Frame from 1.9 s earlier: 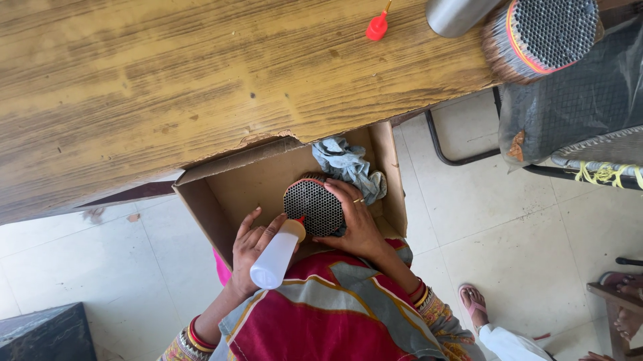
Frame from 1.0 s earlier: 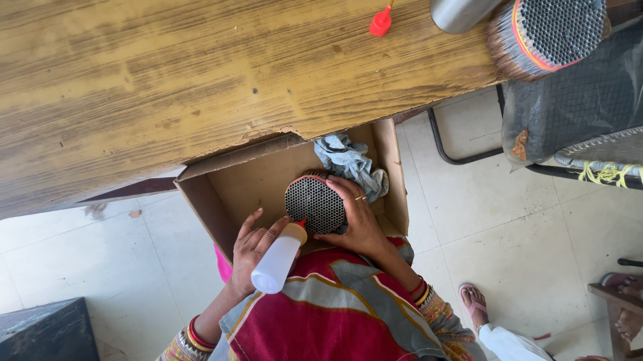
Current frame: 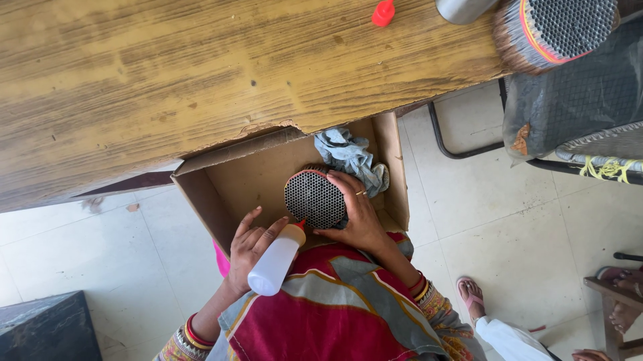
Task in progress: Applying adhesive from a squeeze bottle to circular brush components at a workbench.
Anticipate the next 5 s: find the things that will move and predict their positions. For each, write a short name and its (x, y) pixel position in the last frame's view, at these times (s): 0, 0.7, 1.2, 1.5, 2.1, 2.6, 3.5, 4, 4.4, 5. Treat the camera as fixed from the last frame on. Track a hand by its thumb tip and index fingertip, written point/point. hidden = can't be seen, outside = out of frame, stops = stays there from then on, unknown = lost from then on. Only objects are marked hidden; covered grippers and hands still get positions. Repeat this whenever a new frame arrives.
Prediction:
white squeeze bottle with red nozzle: (275, 261) (275, 259) (276, 261) (273, 263) (275, 264) (279, 265) (267, 215) (273, 215) stops
left hand: (296, 247)/(286, 218) (295, 248)/(287, 218) (295, 249)/(287, 221) (294, 251)/(287, 225) (296, 252)/(290, 223) (299, 253)/(295, 223) (288, 204)/(281, 190) (292, 201)/(283, 183) (291, 204)/(284, 191) (292, 205)/(281, 182)

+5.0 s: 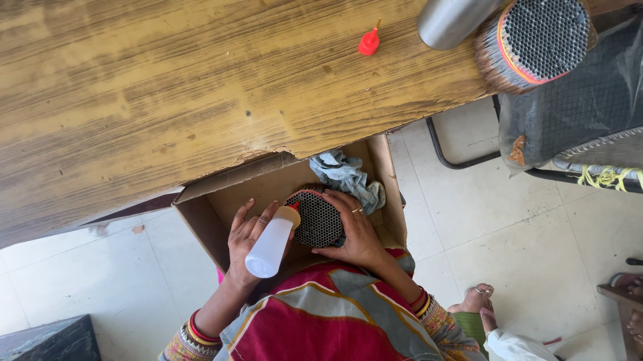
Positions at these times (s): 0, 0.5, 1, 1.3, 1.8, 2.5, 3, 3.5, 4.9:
white squeeze bottle with red nozzle: (271, 243) (272, 244) (272, 246) (270, 251) (270, 254) (271, 254) (272, 256) (271, 259) (272, 268)
left hand: (290, 227)/(279, 206) (290, 230)/(278, 206) (290, 232)/(281, 215) (289, 238)/(283, 223) (290, 241)/(282, 230) (289, 241)/(281, 223) (289, 243)/(281, 224) (289, 244)/(282, 229) (290, 255)/(281, 238)

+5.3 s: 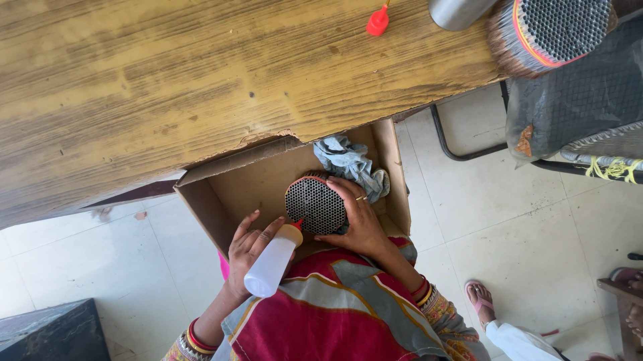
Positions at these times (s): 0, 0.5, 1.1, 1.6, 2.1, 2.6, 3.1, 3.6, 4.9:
white squeeze bottle with red nozzle: (272, 261) (272, 264) (276, 261) (276, 263) (276, 266) (276, 266) (270, 172) (279, 165) (251, 237)
light blue rag: (350, 164) (350, 164) (350, 164) (350, 164) (350, 164) (350, 164) (350, 164) (343, 178) (348, 171)
left hand: (292, 247)/(283, 233) (292, 249)/(282, 223) (294, 248)/(284, 219) (295, 250)/(285, 223) (295, 252)/(285, 226) (293, 255)/(286, 228) (284, 166)/(296, 165) (292, 161)/(307, 166) (272, 224)/(266, 210)
right hand: (317, 239)/(328, 182) (316, 240)/(328, 182) (317, 239)/(328, 181) (317, 238)/(328, 181) (316, 238)/(327, 181) (316, 238)/(329, 180) (328, 214)/(343, 167) (353, 159)/(344, 150) (316, 235)/(324, 174)

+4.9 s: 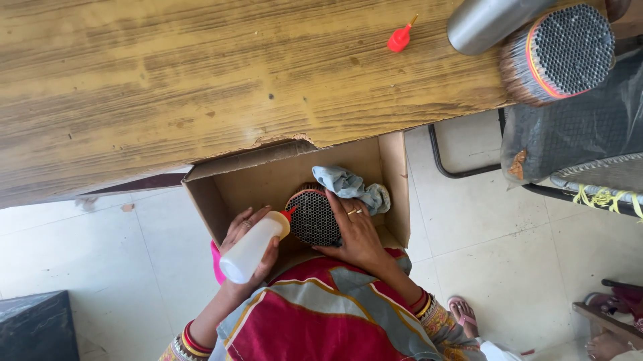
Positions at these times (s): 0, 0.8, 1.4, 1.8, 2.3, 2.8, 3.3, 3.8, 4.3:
white squeeze bottle with red nozzle: (254, 247) (272, 244) (274, 245) (275, 246) (275, 250) (276, 253) (275, 256) (276, 259) (282, 257)
left hand: (276, 235)/(271, 221) (290, 229)/(283, 208) (291, 230)/(282, 206) (293, 231)/(282, 204) (293, 233)/(283, 210) (293, 237)/(283, 212) (294, 240)/(284, 216) (295, 241)/(285, 215) (302, 241)/(295, 219)

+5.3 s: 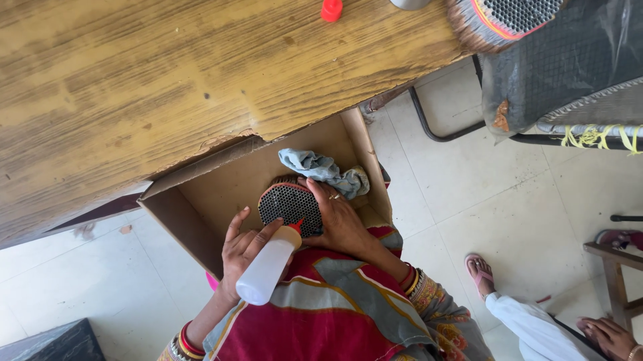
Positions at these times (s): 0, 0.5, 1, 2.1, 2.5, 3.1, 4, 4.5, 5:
white squeeze bottle with red nozzle: (268, 265) (294, 266) (229, 271) (252, 261) (258, 258) (246, 259) (254, 277) (266, 274) (267, 273)
left hand: (290, 247)/(280, 222) (300, 251)/(304, 224) (253, 256)/(247, 246) (270, 245)/(252, 220) (271, 242)/(257, 215) (265, 241)/(248, 215) (270, 260)/(262, 231) (272, 254)/(270, 227) (278, 251)/(274, 226)

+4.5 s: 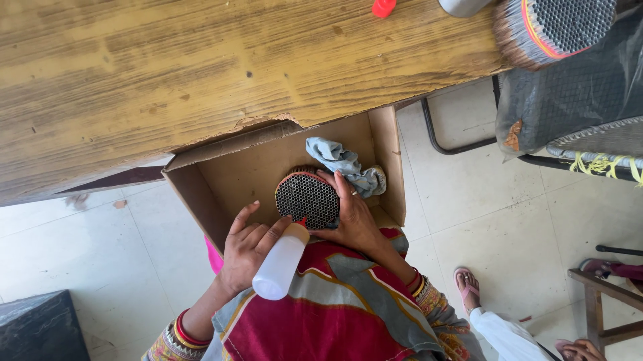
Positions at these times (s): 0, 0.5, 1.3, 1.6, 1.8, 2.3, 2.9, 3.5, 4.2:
white squeeze bottle with red nozzle: (280, 262) (282, 260) (272, 264) (258, 264) (256, 263) (260, 248) (267, 240) stops
left hand: (287, 243)/(288, 215) (293, 240)/(293, 214) (295, 249)/(290, 223) (282, 250)/(274, 226) (277, 246)/(268, 221) (281, 234)/(270, 213) (283, 225)/(271, 197) (282, 228)/(268, 200) (283, 229)/(272, 204)

